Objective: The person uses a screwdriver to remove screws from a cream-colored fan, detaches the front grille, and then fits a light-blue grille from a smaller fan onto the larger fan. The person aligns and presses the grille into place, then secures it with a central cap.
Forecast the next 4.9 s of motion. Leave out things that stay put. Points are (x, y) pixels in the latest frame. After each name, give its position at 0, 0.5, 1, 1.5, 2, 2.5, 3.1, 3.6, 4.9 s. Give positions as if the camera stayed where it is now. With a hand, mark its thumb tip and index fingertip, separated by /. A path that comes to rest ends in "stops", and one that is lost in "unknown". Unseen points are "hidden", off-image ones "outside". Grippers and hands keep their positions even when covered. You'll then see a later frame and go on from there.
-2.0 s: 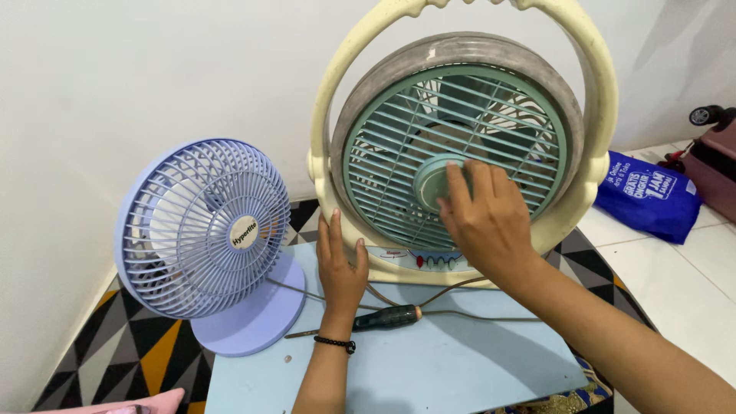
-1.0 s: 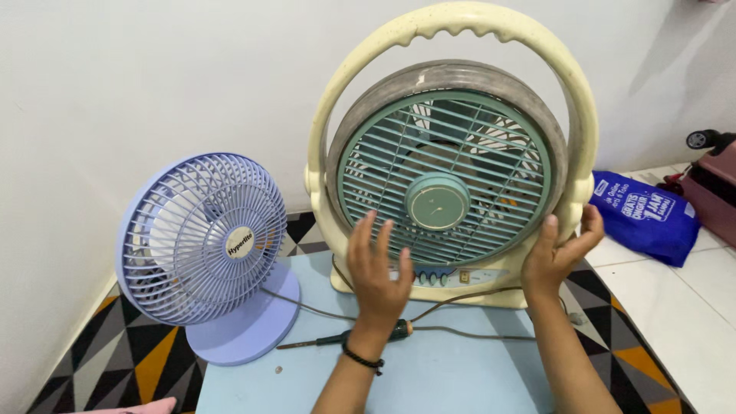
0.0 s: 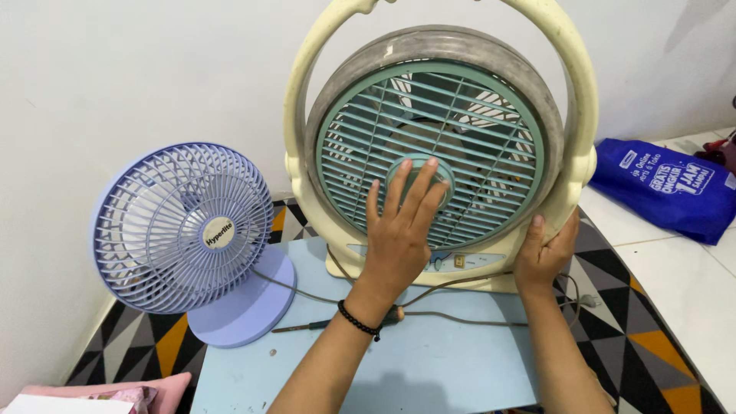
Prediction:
left hand: (415, 215)/(442, 182) (443, 219)/(448, 182) (437, 213)/(437, 178) (449, 218)/(460, 194) (445, 209)/(419, 181) (443, 210)/(415, 170) (414, 214)/(434, 176) (451, 208)/(398, 163) (449, 208)/(394, 171)

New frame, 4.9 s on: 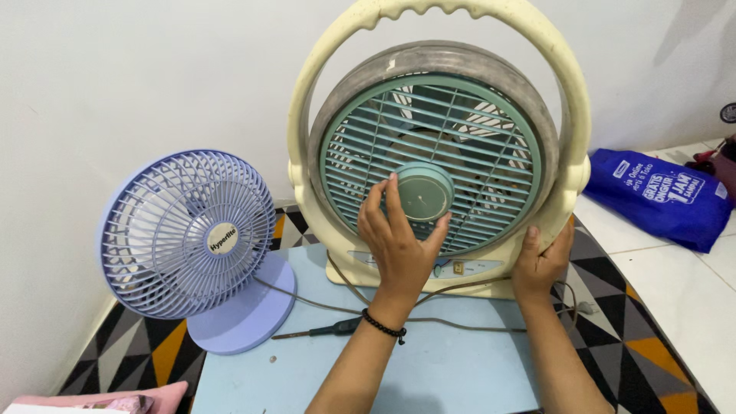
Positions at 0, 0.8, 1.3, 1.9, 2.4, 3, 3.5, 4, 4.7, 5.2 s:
left hand: (448, 215)/(394, 178) (441, 221)/(403, 171) (419, 225)/(422, 170) (440, 219)/(405, 171) (415, 222)/(430, 172) (435, 222)/(414, 172) (430, 224)/(421, 174) (429, 230)/(420, 177) (418, 210)/(439, 178) (436, 233)/(414, 178)
right hand: (532, 227)/(553, 208) (533, 227)/(554, 209) (533, 228)/(553, 210) (533, 228)/(553, 211) (531, 229)/(554, 209) (531, 230)/(557, 210) (533, 226)/(557, 208) (531, 164)/(571, 126) (529, 159)/(565, 122) (528, 160)/(562, 125)

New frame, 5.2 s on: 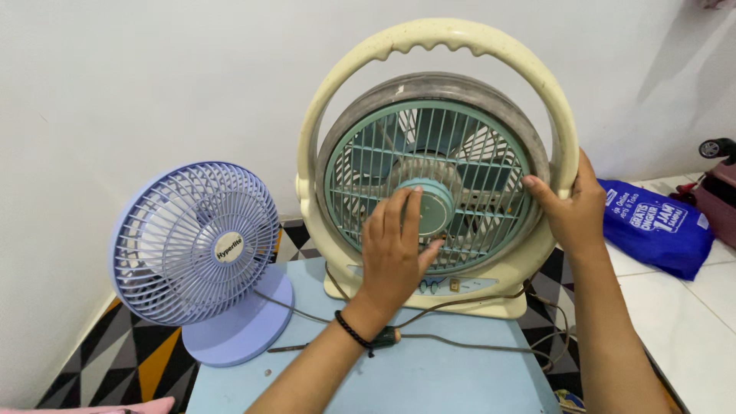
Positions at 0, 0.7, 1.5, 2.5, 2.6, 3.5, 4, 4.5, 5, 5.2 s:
left hand: (438, 245)/(420, 192) (412, 223)/(435, 192) (418, 233)/(434, 190) (437, 238)/(405, 190) (436, 240)/(406, 190) (431, 243)/(412, 188) (426, 243)/(416, 187) (418, 239)/(432, 191) (362, 262)/(313, 233) (339, 252)/(288, 229)
right hand: (525, 179)/(556, 148) (526, 180)/(555, 150) (528, 180)/(556, 150) (526, 180)/(556, 149) (526, 180)/(556, 149) (531, 179)/(562, 145) (536, 175)/(563, 146) (537, 177)/(563, 149) (528, 223)/(578, 201) (533, 238)/(554, 222)

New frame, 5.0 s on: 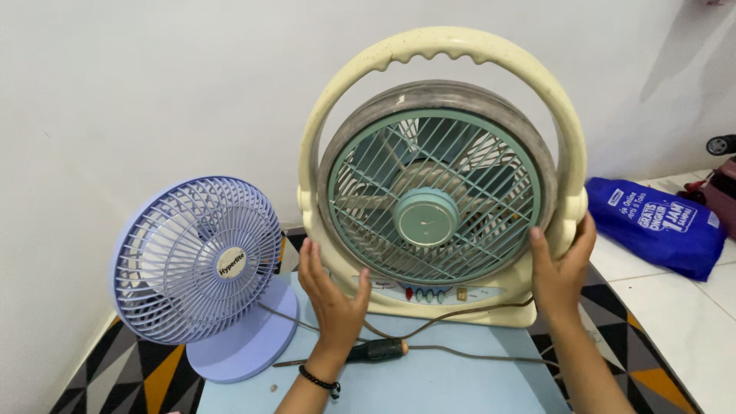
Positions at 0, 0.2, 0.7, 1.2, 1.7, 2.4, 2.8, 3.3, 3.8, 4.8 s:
small lavender desk fan: (207, 270) (207, 270) (207, 270) (207, 270) (207, 270) (207, 270) (218, 275) (244, 267) (260, 266) (239, 252)
left hand: (365, 271)/(316, 242) (342, 260)/(290, 238) (346, 260)/(324, 237) (344, 264)/(317, 240) (322, 309)/(297, 282) (211, 331)/(155, 320) (244, 332)/(214, 310) (239, 324)/(233, 296) (236, 319)/(235, 288) (254, 346)/(263, 335)
right hand: (534, 229)/(583, 206) (538, 244)/(559, 228) (548, 223)/(546, 212) (535, 230)/(573, 212) (457, 259)/(486, 235) (294, 297)/(307, 256) (286, 280)/(290, 261) (302, 292)/(318, 261) (316, 298)/(332, 263) (400, 306)/(393, 296)

